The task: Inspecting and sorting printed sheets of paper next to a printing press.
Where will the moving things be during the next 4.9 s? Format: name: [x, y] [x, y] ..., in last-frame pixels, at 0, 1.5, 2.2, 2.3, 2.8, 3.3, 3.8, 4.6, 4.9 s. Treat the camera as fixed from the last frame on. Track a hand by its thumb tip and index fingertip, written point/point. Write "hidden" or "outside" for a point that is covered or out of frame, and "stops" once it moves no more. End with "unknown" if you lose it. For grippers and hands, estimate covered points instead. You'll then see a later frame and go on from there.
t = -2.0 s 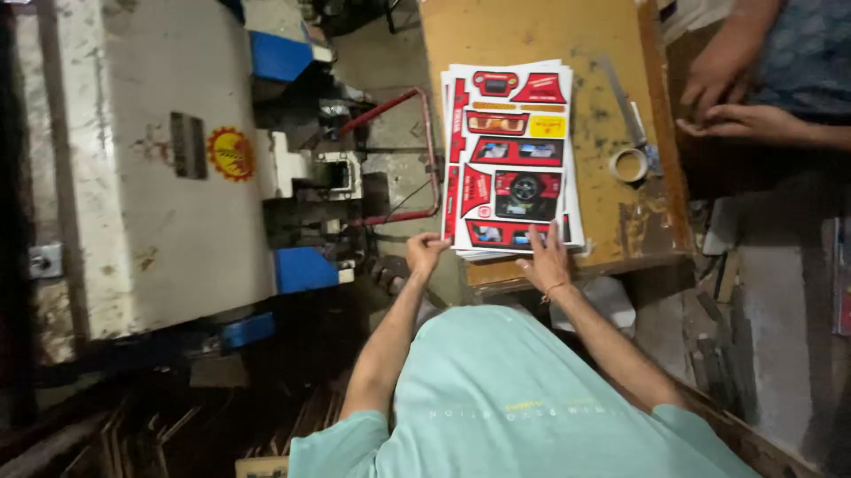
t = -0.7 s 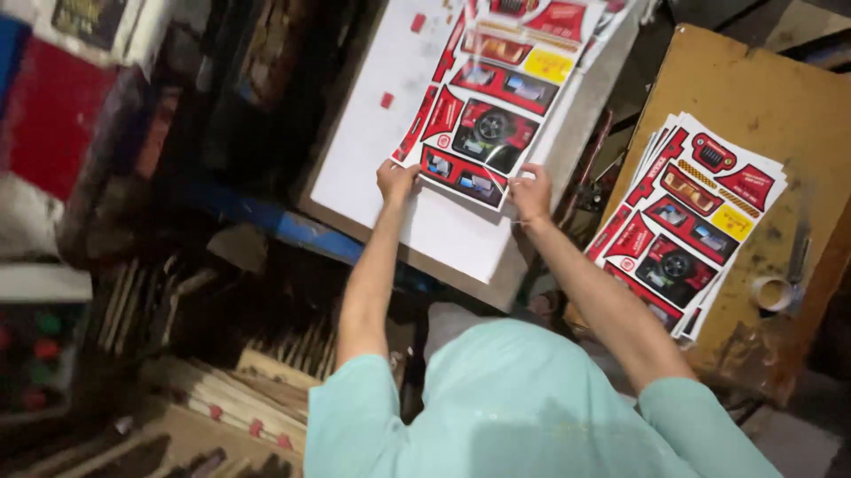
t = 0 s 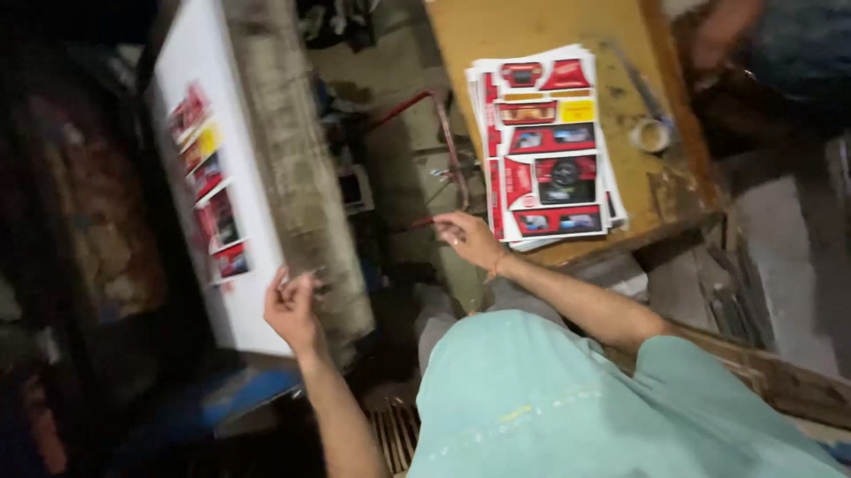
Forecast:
red car sticker sheet: [545, 149] [382, 142] [256, 185] [224, 189] [224, 189] [224, 189] [224, 189] [224, 189] hidden
red car sticker sheet: hidden [538, 137] [538, 137] [538, 137] [538, 137] [526, 156] [479, 137] [267, 165] [199, 180]
left hand: [309, 278]/[290, 268] [371, 234]/[365, 230] [273, 274]/[269, 275] [250, 285]/[241, 287] [470, 243]/[459, 233] [479, 238]/[464, 231] [462, 205]/[450, 190] [268, 245]/[266, 250] [262, 264]/[244, 257]
right hand: [448, 236]/[437, 220] [487, 190]/[474, 172] [357, 212]/[347, 204] [365, 209]/[356, 196] [546, 246]/[552, 207] [548, 261]/[546, 225] [538, 201]/[521, 185] [358, 198]/[348, 187] [414, 209]/[409, 197]

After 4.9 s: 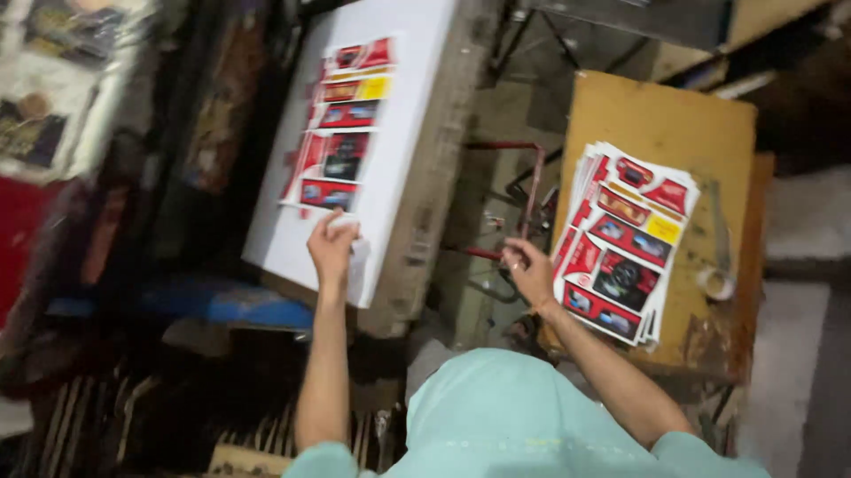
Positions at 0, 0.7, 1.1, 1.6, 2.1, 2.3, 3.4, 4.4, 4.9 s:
red car sticker sheet: [625, 248] [604, 244] [588, 257] [477, 140] [396, 151] [378, 141] [378, 141] [378, 141] hidden
red car sticker sheet: hidden hidden hidden [612, 243] [612, 243] [612, 243] [609, 249] [379, 137] [312, 130]
left hand: [354, 227]/[341, 213] [525, 289]/[521, 281] [594, 287]/[583, 257] [399, 231]/[390, 220] [349, 215]/[341, 216] [326, 225]/[325, 227] [535, 281]/[527, 276] [337, 199]/[330, 200] [313, 219]/[300, 210]
right hand: [506, 254]/[506, 241] [591, 354]/[610, 317] [611, 321]/[615, 315] [517, 241]/[518, 214] [447, 213]/[448, 194] [452, 218]/[448, 201] [573, 333]/[588, 297] [432, 191]/[440, 178] [470, 236]/[468, 216]

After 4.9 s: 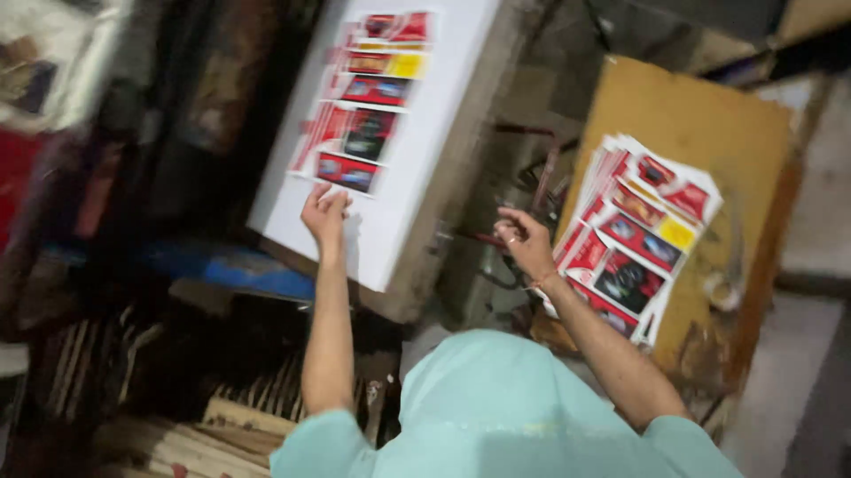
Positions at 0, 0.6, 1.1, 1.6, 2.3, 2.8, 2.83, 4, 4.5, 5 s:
red car sticker sheet: [638, 246] [627, 251] [619, 253] [516, 140] [398, 104] hidden hidden [318, 108] [318, 108] hidden
red car sticker sheet: hidden hidden hidden [630, 236] [630, 236] [630, 236] [630, 236] [574, 143] [400, 108] [350, 82]
left hand: [343, 195]/[329, 185] [529, 282]/[520, 271] [603, 281]/[592, 258] [431, 218]/[420, 203] [337, 183]/[335, 179] [515, 266]/[511, 251] [519, 266]/[515, 252] [481, 217]/[473, 199] [349, 165]/[336, 166] [342, 186]/[327, 171]
right hand: [503, 228]/[502, 208] [590, 342]/[606, 312] [616, 308]/[633, 292] [546, 239]/[549, 213] [450, 184]/[448, 171] [553, 315]/[567, 292] [558, 316]/[574, 292] [579, 251]/[574, 223] [441, 179]/[447, 160] [478, 231]/[476, 214]

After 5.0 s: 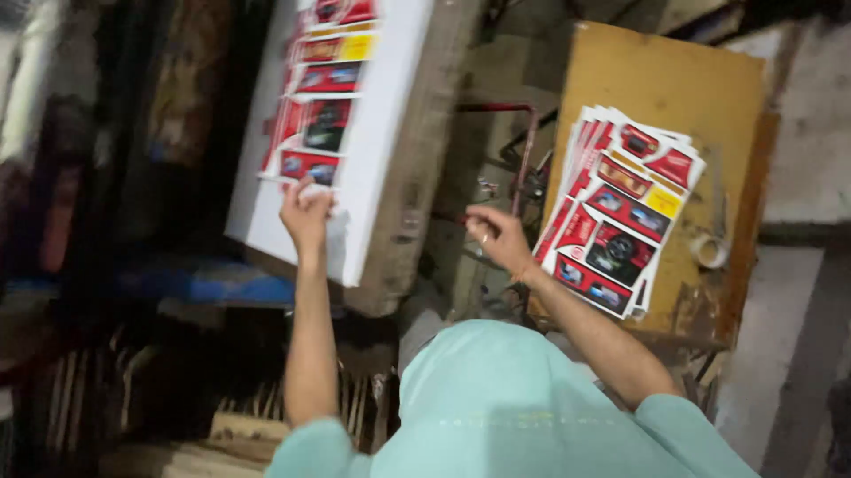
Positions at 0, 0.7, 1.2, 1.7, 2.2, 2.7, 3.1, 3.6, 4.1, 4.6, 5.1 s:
red car sticker sheet: [622, 216] [613, 228] [601, 198] [445, 103] [377, 109] hidden hidden hidden [314, 102] [314, 102] hidden
red car sticker sheet: hidden hidden hidden [616, 208] [616, 208] [616, 208] [603, 214] [591, 219] [470, 120] [368, 97] [272, 78]
left hand: [330, 194]/[312, 181] [525, 255]/[519, 246] [579, 234]/[560, 208] [378, 192]/[365, 186] [327, 185]/[321, 191] [453, 239]/[444, 219] [508, 254]/[500, 245] [565, 237]/[557, 223] [397, 198]/[386, 184] [318, 163]/[304, 166] [348, 210]/[333, 194]
right hand: [474, 228]/[471, 210] [581, 314]/[599, 280] [606, 264]/[604, 246] [480, 197]/[488, 174] [431, 177]/[424, 163] [518, 279]/[517, 258] [570, 305]/[585, 276] [590, 278]/[599, 262] [511, 214]/[506, 190] [421, 154]/[423, 140] [478, 250]/[475, 238]

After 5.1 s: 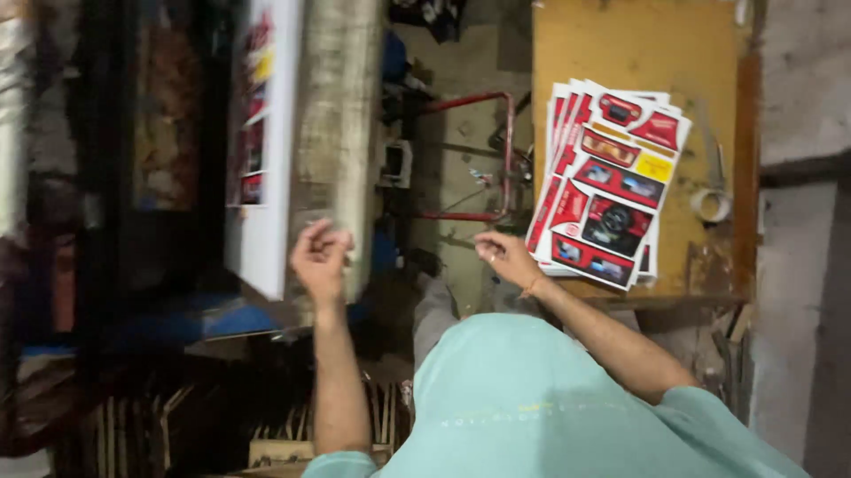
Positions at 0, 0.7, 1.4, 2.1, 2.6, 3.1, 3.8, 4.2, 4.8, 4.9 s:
red car sticker sheet: [614, 189] [585, 180] [505, 140] [363, 108] hidden hidden hidden outside hidden hidden
red car sticker sheet: hidden hidden [604, 177] [604, 177] [603, 193] [599, 186] [586, 196] [355, 122] [176, 115] [176, 115]
left hand: [346, 235]/[329, 222] [501, 237]/[496, 228] [442, 211]/[429, 195] [318, 191]/[315, 199] [432, 244]/[420, 229] [503, 238]/[494, 232] [541, 214]/[532, 194] [339, 190]/[327, 189] [243, 215]/[226, 211] [248, 239]/[227, 228]
right hand: [482, 251]/[477, 239] [575, 287]/[581, 253] [550, 211]/[540, 189] [418, 162]/[413, 147] [531, 278]/[532, 251] [564, 287]/[574, 250] [585, 247]/[579, 238] [430, 175]/[435, 152] [424, 179]/[423, 157] [473, 205]/[479, 170]

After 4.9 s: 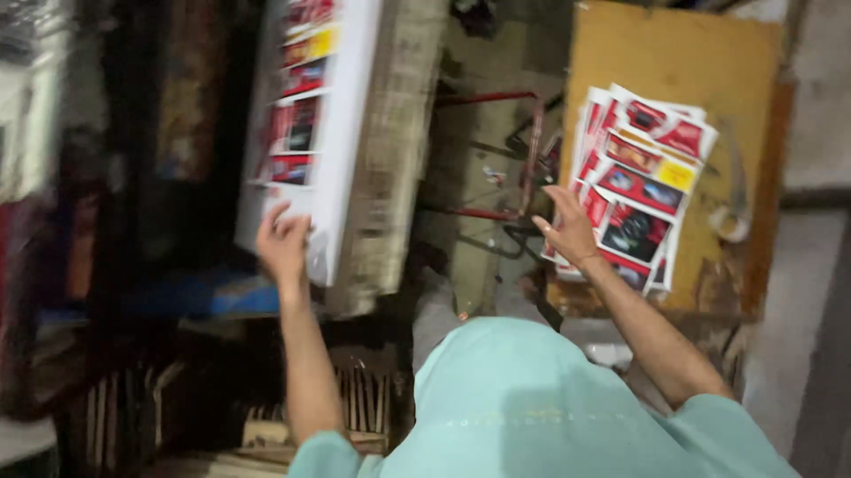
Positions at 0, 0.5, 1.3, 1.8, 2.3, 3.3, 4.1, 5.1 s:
red car sticker sheet: [638, 193] [632, 212] [628, 195] [387, 131] [338, 132] [338, 132] [338, 132] hidden
red car sticker sheet: hidden hidden [649, 196] [649, 196] [649, 196] [627, 201] [432, 106] hidden
left hand: [307, 218]/[288, 204] [540, 254]/[527, 243] [570, 229]/[565, 209] [358, 188]/[349, 193] [324, 189]/[309, 189] [614, 269]/[600, 254] [383, 196]/[376, 191] [391, 229]/[380, 218]
right hand: [534, 220]/[547, 187] [593, 296]/[626, 276] [623, 265]/[614, 244] [463, 178]/[465, 159] [533, 178]/[534, 171] [626, 267]/[628, 256] [476, 199]/[482, 171] [570, 258]/[596, 260]

